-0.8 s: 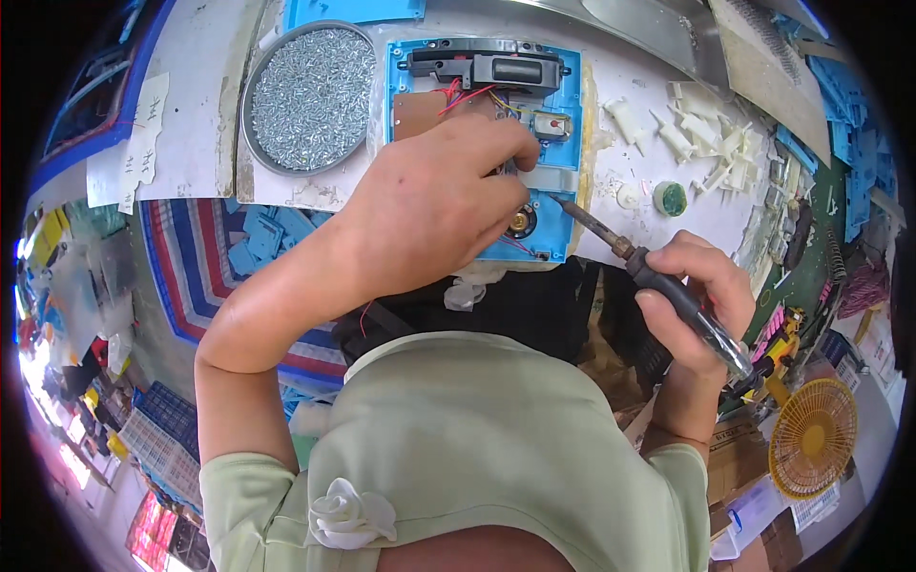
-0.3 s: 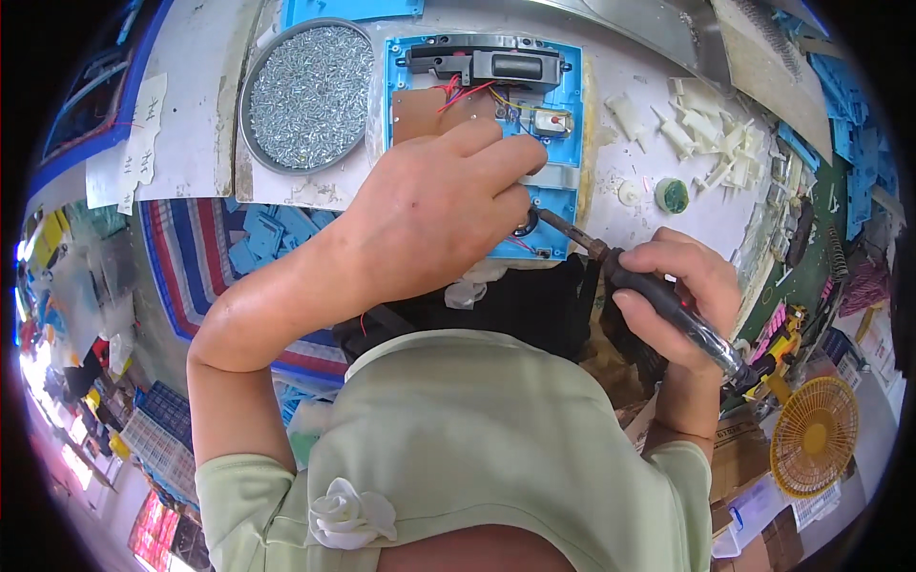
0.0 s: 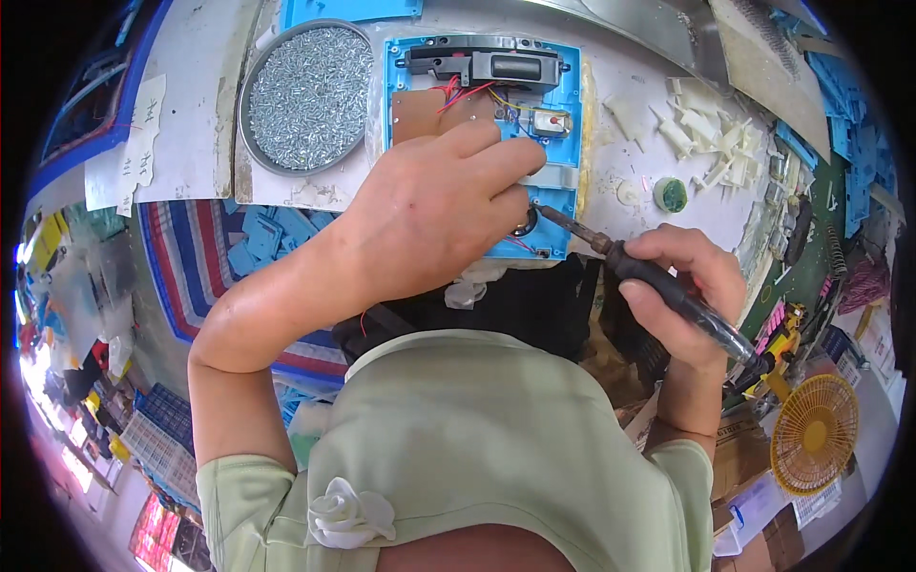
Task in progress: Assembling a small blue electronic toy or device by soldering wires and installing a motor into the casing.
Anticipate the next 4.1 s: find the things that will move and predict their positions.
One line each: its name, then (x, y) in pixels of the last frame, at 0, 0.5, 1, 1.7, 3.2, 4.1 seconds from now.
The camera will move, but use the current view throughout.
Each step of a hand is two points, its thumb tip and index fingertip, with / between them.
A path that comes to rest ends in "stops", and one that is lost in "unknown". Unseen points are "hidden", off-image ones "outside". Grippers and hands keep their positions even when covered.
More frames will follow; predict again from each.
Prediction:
black-handled soldering iron: (644, 275) (692, 300) (834, 361) (840, 297) stops
left hand: (485, 219)/(508, 198) (481, 210)/(505, 192) (455, 202)/(492, 182) (475, 163)/(506, 145) (519, 132)/(513, 120) (515, 109)/(526, 51)
right hand: (620, 286)/(637, 243) (668, 304)/(693, 263) (828, 355)/(833, 350) (626, 166)/(643, 157) (571, 126)/(589, 140) unknown

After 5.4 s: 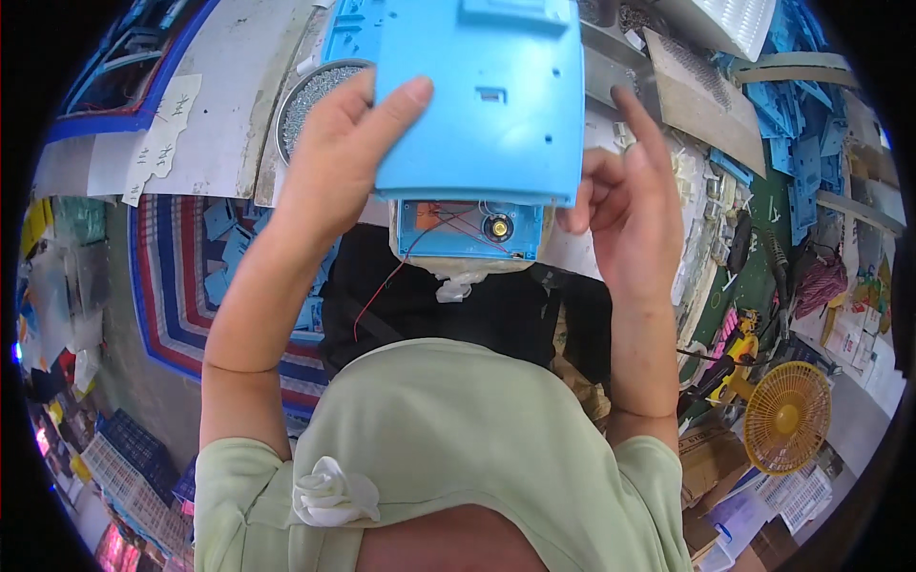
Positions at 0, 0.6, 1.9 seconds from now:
blue plastic casing cover: (479, 97) (482, 170) (479, 167)
left hand: (434, 95)/(431, 76) (447, 187)/(433, 105) (408, 245)/(415, 139)
right hand: (605, 151)/(594, 103) (535, 224)/(549, 176) (518, 257)/(545, 175)

